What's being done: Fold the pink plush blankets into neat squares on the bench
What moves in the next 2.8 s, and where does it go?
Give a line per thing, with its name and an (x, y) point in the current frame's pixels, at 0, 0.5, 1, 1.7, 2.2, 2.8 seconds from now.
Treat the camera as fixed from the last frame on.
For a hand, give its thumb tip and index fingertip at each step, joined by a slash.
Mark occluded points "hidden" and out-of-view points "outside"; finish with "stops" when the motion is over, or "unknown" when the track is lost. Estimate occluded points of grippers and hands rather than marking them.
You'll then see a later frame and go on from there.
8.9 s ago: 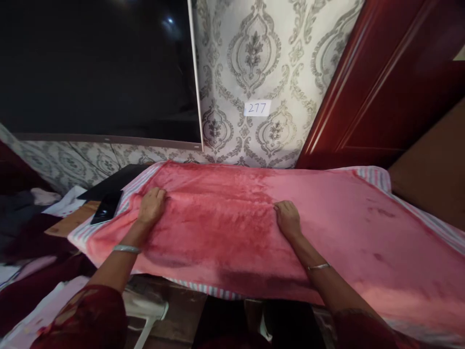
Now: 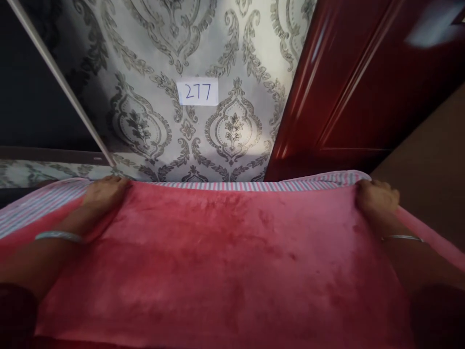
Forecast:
pink plush blanket: (243, 257) (250, 264) (227, 299) (228, 335) (226, 340) outside
left hand: (129, 189)/(127, 190) (78, 203)/(85, 204) outside outside outside outside

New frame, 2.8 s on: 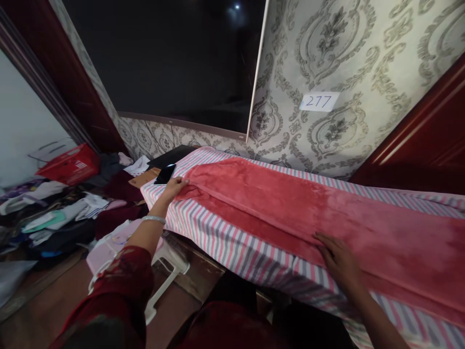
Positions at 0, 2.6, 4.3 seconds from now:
right hand: (318, 244)/(311, 237) (267, 196)/(260, 197) (266, 195)/(260, 195)

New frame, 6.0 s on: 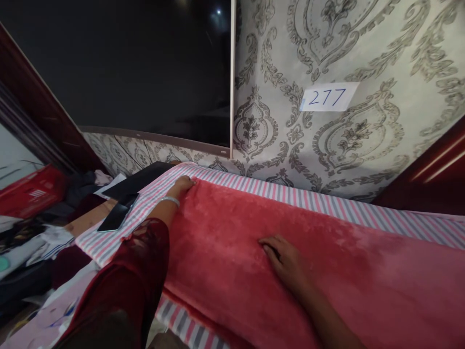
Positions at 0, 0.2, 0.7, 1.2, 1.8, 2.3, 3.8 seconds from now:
pink plush blanket: (345, 286) (346, 284) (340, 277) (368, 315) (385, 346) (387, 332) (377, 325)
left hand: (194, 177)/(192, 178) (193, 172)/(192, 172) (184, 190)/(182, 193) (154, 230)/(148, 227) (141, 235)/(133, 239) (150, 229)/(143, 227) (157, 220)/(149, 226)
right hand: (266, 245)/(257, 244) (267, 246)/(258, 243) (268, 247)/(261, 245) (272, 316)/(265, 299) outside/(276, 338) outside/(296, 337) outside

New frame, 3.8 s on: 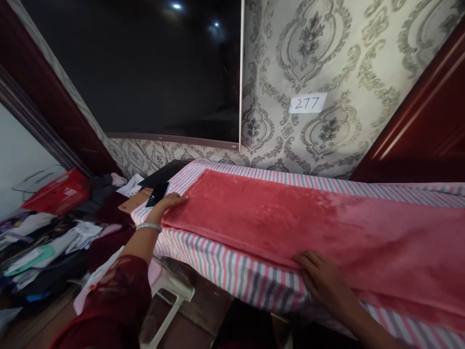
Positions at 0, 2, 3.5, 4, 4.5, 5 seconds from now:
pink plush blanket: (334, 233) (320, 225) (292, 205) (279, 203) (282, 201) (282, 200)
right hand: (304, 268)/(291, 261) (290, 255)/(275, 242) outside outside outside outside

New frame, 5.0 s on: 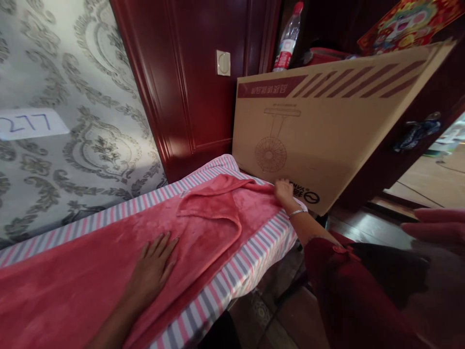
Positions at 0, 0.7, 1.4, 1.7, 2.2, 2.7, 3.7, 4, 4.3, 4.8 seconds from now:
pink plush blanket: (98, 276) (105, 273) (114, 264) (103, 266) (89, 277) (102, 268) (114, 269) (110, 272) (96, 284) (97, 285)
left hand: (172, 258)/(177, 240) (170, 263)/(177, 241) (171, 260)/(177, 240) (171, 258)/(177, 240) (172, 257)/(178, 240) (174, 256)/(178, 239) (176, 259)/(177, 239) (176, 259)/(178, 237) (186, 263)/(188, 249) (213, 266)/(218, 266)
right hand: (274, 186)/(270, 185) (239, 168)/(235, 160) (268, 189)/(265, 186) (272, 195)/(267, 195) (215, 199)/(209, 193) (274, 172)/(270, 177) (280, 195)/(272, 189) (282, 193)/(277, 190) (284, 194)/(286, 194) (289, 195)/(288, 195)

